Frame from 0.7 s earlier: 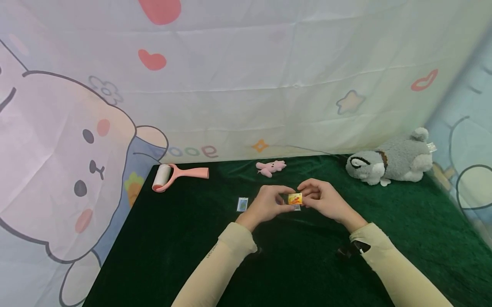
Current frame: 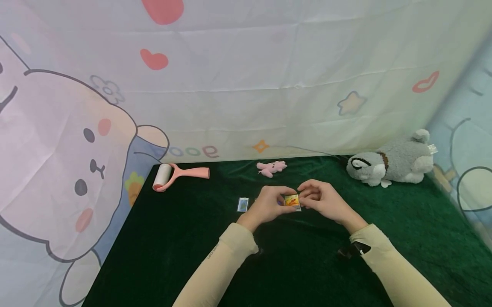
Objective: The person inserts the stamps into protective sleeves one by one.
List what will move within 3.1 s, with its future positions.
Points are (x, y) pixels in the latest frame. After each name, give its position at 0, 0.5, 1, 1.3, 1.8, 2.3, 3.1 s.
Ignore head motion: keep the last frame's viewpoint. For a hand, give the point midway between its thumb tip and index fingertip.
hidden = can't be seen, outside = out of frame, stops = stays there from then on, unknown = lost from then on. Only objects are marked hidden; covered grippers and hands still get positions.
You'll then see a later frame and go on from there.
yellow and red stamp in a clear sleeve: (291, 200) (292, 200) (298, 204) (304, 201) (310, 200) stops
left hand: (292, 198) (293, 197) (294, 194) (296, 194) (302, 194) (301, 199) (302, 199)
right hand: (294, 192) (294, 190) (297, 190) (303, 187) (314, 185) stops

